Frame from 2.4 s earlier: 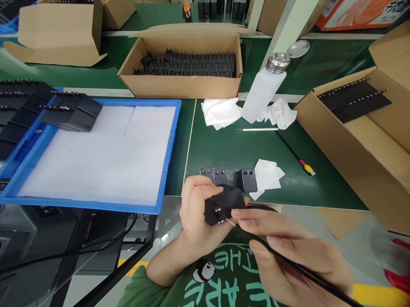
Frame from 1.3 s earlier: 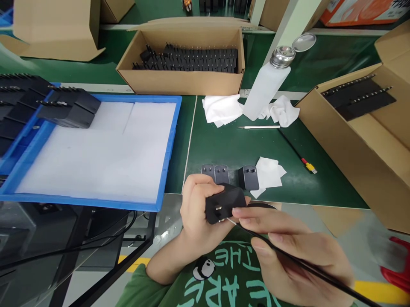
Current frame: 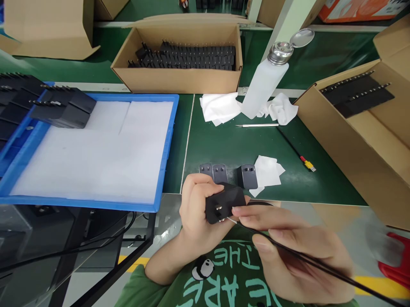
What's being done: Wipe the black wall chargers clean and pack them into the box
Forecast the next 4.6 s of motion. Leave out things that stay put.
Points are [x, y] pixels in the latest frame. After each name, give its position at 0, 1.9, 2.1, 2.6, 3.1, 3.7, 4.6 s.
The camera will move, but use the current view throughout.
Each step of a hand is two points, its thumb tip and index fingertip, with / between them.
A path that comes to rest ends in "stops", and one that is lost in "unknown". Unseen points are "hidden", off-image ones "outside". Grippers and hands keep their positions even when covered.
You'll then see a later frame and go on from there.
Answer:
black wall charger: [225, 203] [220, 197] [224, 196] [238, 195] [246, 202] [247, 180] [232, 177]
black tweezers: [301, 257] [350, 185] [286, 151] [280, 150] stops
small stack of black wall chargers: [213, 172] [213, 172] [213, 172] [213, 172] [213, 172] [220, 178] [221, 178]
left hand: [244, 198]/[223, 191] [240, 194]/[222, 186] [242, 194]/[226, 183] [254, 194]/[240, 184] [253, 202]/[250, 184] [229, 186]/[227, 166] [234, 190]/[234, 165]
right hand: [257, 229]/[268, 241] [274, 193]/[277, 172] [291, 169]/[289, 146] [285, 204]/[272, 199] [255, 210]/[252, 182] [244, 189]/[263, 170] [265, 183]/[262, 169]

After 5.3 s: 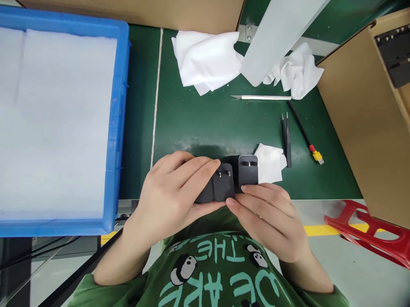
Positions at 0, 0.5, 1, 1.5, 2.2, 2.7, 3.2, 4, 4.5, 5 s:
black wall charger: [223, 182] [222, 182] [197, 179] hidden hidden hidden hidden outside [389, 115] outside
small stack of black wall chargers: [206, 189] [206, 189] [192, 198] [168, 215] [228, 191] [374, 235] outside outside outside outside
white wiping cloth: [270, 163] [270, 163] [270, 163] [258, 166] [298, 153] [278, 171] stops
right hand: [239, 208]/[228, 205] [272, 197]/[275, 194] [307, 219]/[371, 223] [262, 171]/[260, 157] [370, 153]/[326, 133] unknown

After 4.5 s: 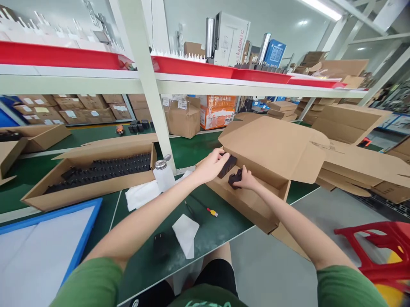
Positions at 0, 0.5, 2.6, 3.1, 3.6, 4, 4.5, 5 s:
black wall charger: [235, 178] [224, 166] hidden hidden hidden hidden hidden hidden
small stack of black wall chargers: [227, 165] [215, 172] hidden hidden hidden hidden hidden hidden
row of black wall chargers: outside outside outside [139, 256] [133, 256] [129, 250] [151, 257] [151, 252]
short row of black wall chargers: outside outside outside outside outside [30, 245] [129, 264] [130, 272]
left hand: [228, 154]/[226, 154] [164, 259]/[162, 231] outside [155, 269]/[127, 242] outside [31, 254]/outside [129, 266]/[86, 255] [128, 281]/[129, 252]
right hand: [234, 176]/[237, 171] [218, 172]/[225, 155] unknown

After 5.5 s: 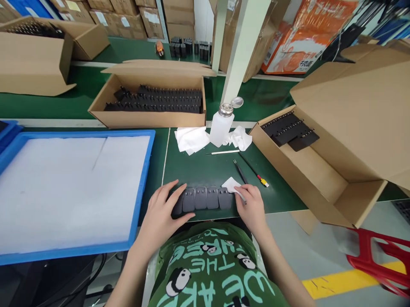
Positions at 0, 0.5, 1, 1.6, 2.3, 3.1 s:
white wiping cloth: [233, 187] [234, 105] [228, 110] [247, 166] [171, 192] [204, 185]
short row of black wall chargers: [184, 201] [170, 201] stops
left hand: [189, 209]/[186, 186] [173, 209]/[166, 190] [161, 216]/[155, 200] [189, 226]/[191, 212] [194, 220]/[213, 215] [194, 216]/[214, 212]
right hand: [238, 192]/[233, 189] [240, 110]/[229, 110] [232, 111]/[223, 113] [247, 169]/[250, 161] [176, 189]/[171, 199] [205, 181]/[206, 193]

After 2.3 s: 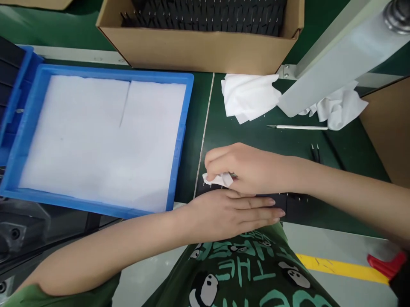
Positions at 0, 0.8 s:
white wiping cloth: [218, 179] [281, 178]
right hand: [224, 176]/[218, 191] [274, 175]/[275, 195]

